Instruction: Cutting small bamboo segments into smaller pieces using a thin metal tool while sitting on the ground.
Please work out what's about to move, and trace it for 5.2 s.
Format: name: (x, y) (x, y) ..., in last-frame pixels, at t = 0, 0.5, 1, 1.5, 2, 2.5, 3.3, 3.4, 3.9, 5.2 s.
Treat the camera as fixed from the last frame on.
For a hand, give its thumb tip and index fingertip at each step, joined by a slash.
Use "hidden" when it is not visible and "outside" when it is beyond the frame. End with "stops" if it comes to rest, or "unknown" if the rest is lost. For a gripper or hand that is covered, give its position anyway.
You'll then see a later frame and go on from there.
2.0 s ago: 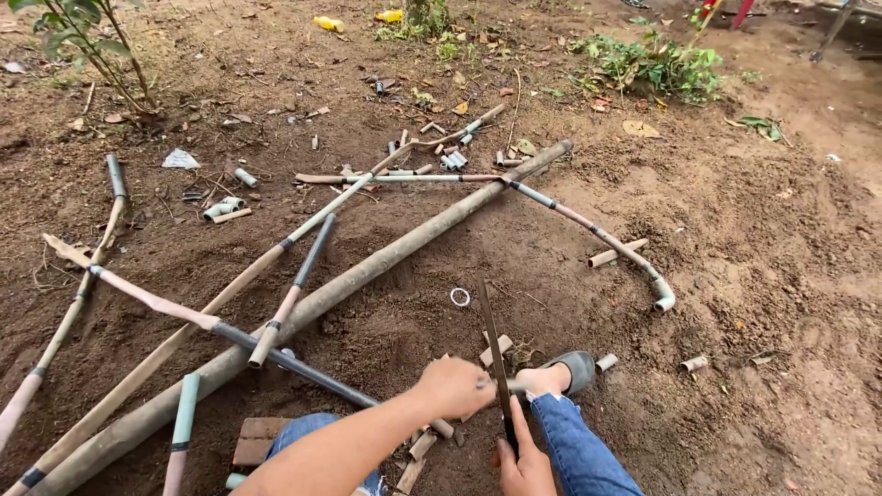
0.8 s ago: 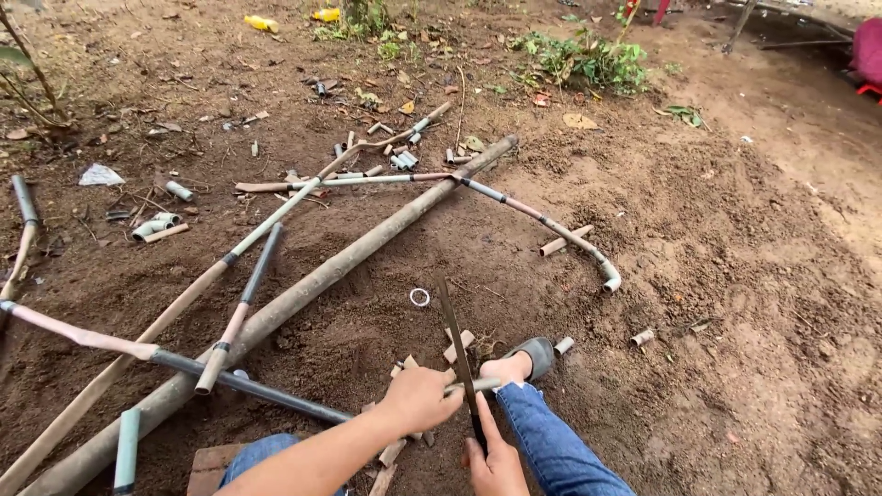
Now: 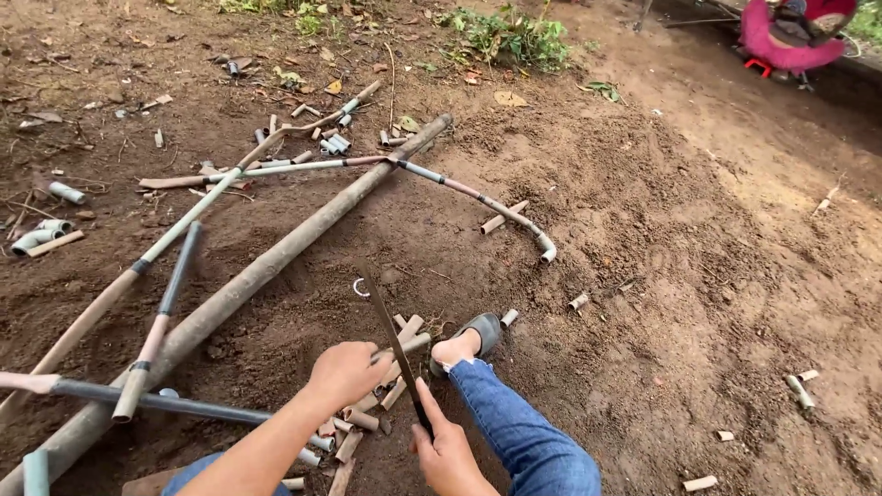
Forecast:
short gray-brown tube segment: (401, 349) (416, 380) (400, 347) (411, 368) (407, 349) (411, 366) (427, 381) (416, 361) (409, 357) (420, 375)
left hand: (386, 361)/(370, 375) (392, 381)/(375, 402) (385, 357)/(369, 377) (394, 376)/(378, 389) (392, 363)/(375, 379) (394, 375)/(376, 392) (404, 385)/(385, 401) (398, 375)/(381, 390) (392, 365)/(378, 378) (401, 375)/(387, 386)
right hand: (420, 434)/(419, 381) (419, 436)/(419, 383) (416, 431)/(418, 380) (419, 432)/(422, 380) (420, 430)/(421, 379) (421, 434)/(422, 382) (424, 432)/(422, 386) (422, 432)/(420, 387) (429, 413)/(410, 401) (434, 410)/(414, 402)

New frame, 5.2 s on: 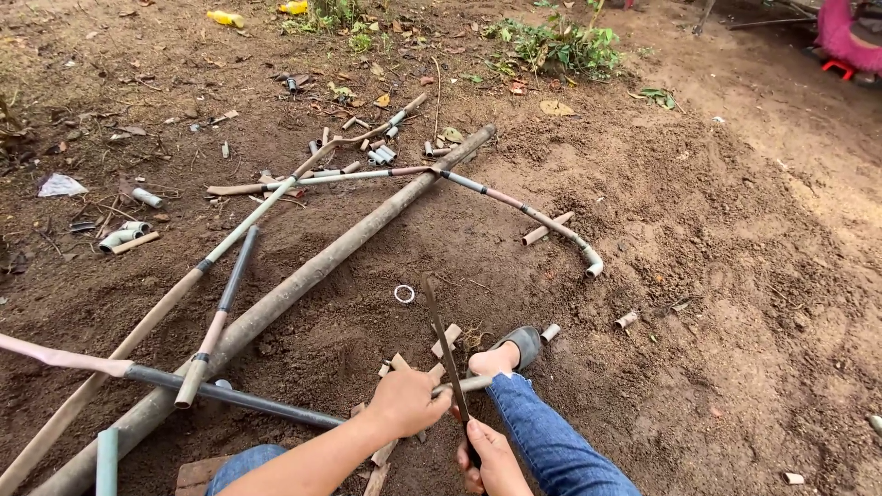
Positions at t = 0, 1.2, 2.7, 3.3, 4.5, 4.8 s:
left hand: (442, 384)/(428, 394) (439, 380)/(421, 397) (442, 381)/(422, 399) (441, 385)/(421, 402) (439, 385)/(420, 408) (446, 388)/(422, 412)

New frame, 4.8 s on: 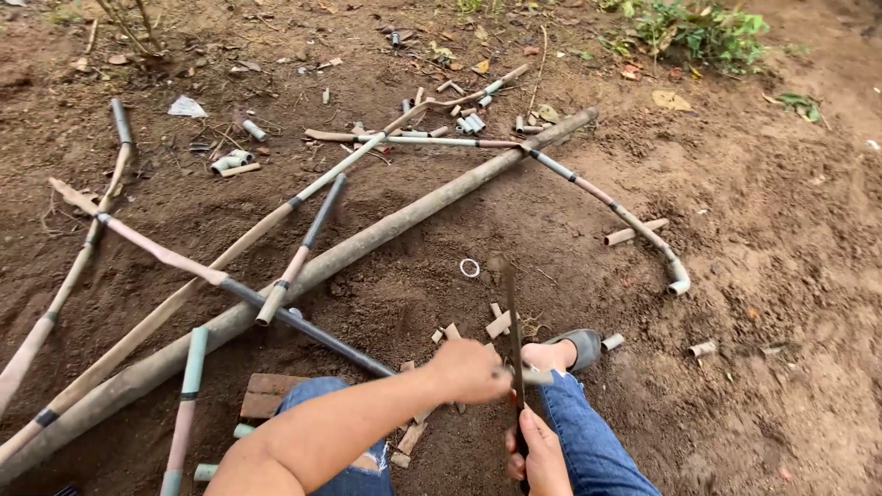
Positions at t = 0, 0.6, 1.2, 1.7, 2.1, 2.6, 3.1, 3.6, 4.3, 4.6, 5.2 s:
thin metal saw blade with black handle: (517, 366) (521, 366) (516, 370) (514, 371) (512, 369) (513, 374) (509, 379) (508, 378) (510, 374) (493, 356) (540, 323)
short gray-brown tube segment: (522, 376) (522, 358) (522, 388) (518, 366) (517, 357) (518, 358) (500, 336) (497, 330) (497, 325) (493, 308) (496, 294)
left hand: (504, 372)/(476, 389) (506, 363)/(481, 373) (503, 381)/(482, 383) (502, 369)/(477, 379) (498, 365)/(476, 375) (499, 368)/(477, 371) (482, 344)/(470, 349) (477, 338)/(474, 337) (475, 333)/(475, 335) (468, 327)/(467, 330) (474, 299)/(467, 322)
right hand: (527, 414)/(511, 398) (528, 415)/(514, 399) (525, 416)/(507, 400) (523, 414)/(505, 402) (522, 415)/(504, 399) (522, 416)/(505, 399) (504, 431)/(498, 413) (502, 434)/(496, 419) (519, 426)/(498, 414) (508, 442)/(503, 418) (534, 428)/(528, 401)

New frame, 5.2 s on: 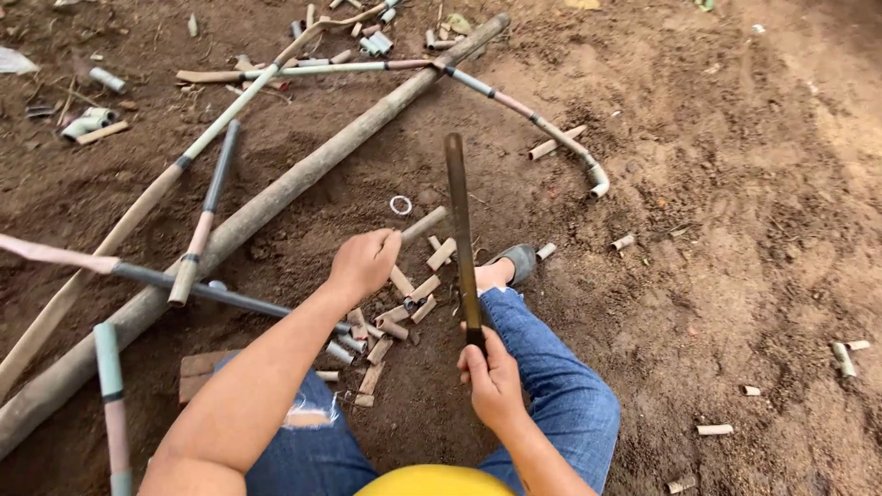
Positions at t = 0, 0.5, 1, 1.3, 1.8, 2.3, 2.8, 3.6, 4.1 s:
thin metal saw blade with black handle: (464, 251) (426, 284) (439, 292) (444, 294) (442, 295) (442, 283) (473, 214) (481, 228) (470, 225)
short gray-brown tube segment: (416, 229) (420, 227) (428, 235) (452, 268) (438, 257) (449, 259) (421, 219) (445, 285) (444, 286)
left hand: (394, 237)/(391, 263) (395, 227)/(392, 264) (401, 225)/(388, 263) (417, 249)/(402, 285) (413, 251)/(402, 290) (416, 252)/(410, 280) (398, 223)/(404, 252) (478, 332)/(472, 318) (479, 322)/(473, 325)

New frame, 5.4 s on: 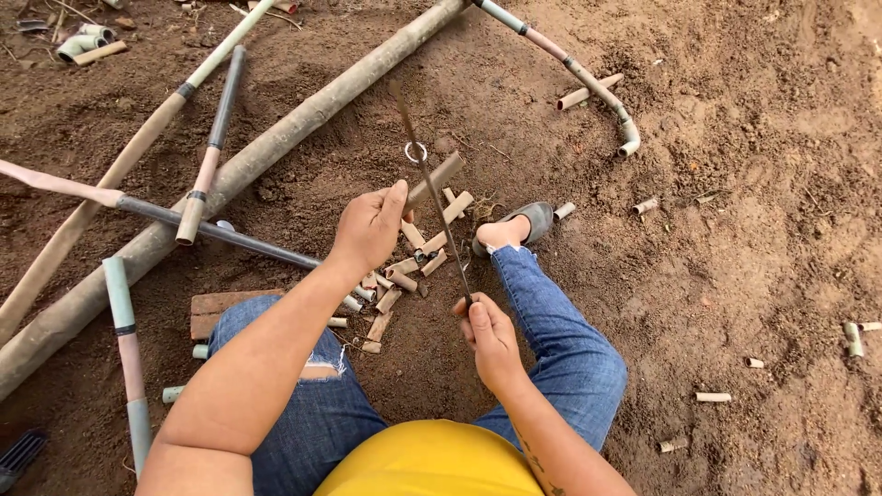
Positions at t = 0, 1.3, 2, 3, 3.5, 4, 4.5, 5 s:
thin metal saw blade with black handle: (438, 207) (441, 240) (434, 242) (437, 223) (434, 215) (439, 239) (429, 260) (438, 275)
short gray-brown tube segment: (430, 185) (458, 238) (446, 221) (450, 255) (445, 227) (435, 211) (436, 226) (447, 250)
left hand: (402, 184)/(412, 222) (424, 250)/(412, 248) (422, 248)/(405, 249) (412, 261)/(402, 267) (418, 250)/(406, 257) (422, 239)/(401, 240) (409, 257)/(394, 265) (422, 261)/(400, 276)
right hand: (478, 302)/(454, 314) (465, 304)/(446, 324) (462, 305)/(443, 325) (462, 298)/(436, 314) (465, 294)/(440, 311) (467, 306)/(444, 323) (457, 326)/(444, 349) (459, 322)/(444, 347)

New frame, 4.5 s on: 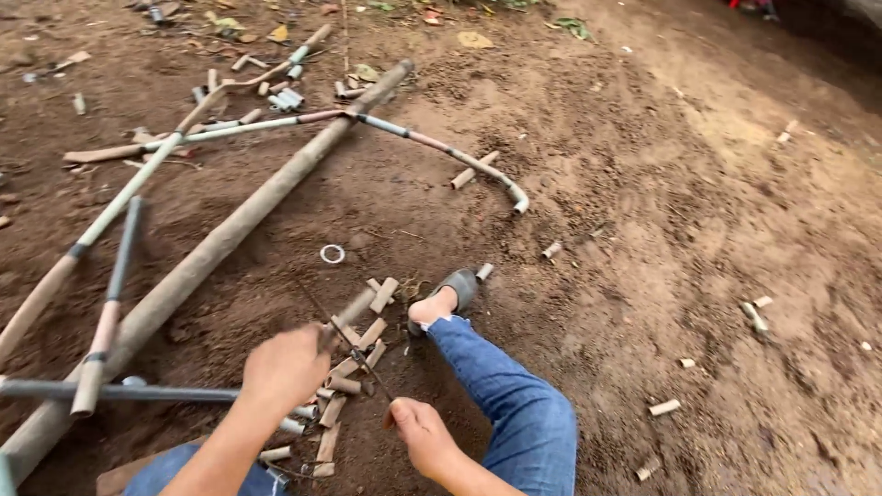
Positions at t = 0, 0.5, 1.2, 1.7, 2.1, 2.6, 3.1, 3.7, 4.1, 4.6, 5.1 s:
short gray-brown tube segment: (349, 314) (364, 333) (341, 318) (378, 348) (359, 334) (360, 329) (365, 342) (354, 324) (341, 323) (353, 325) (363, 338)
left hand: (329, 350)/(317, 362) (342, 350)/(324, 371) (332, 345)/(310, 365) (349, 365)/(333, 381) (337, 362)/(326, 371) (331, 337)/(327, 365) (327, 337)/(318, 375) (321, 332)/(318, 365) (310, 325)/(304, 365) (322, 334)/(313, 372) (328, 335)/(319, 375)

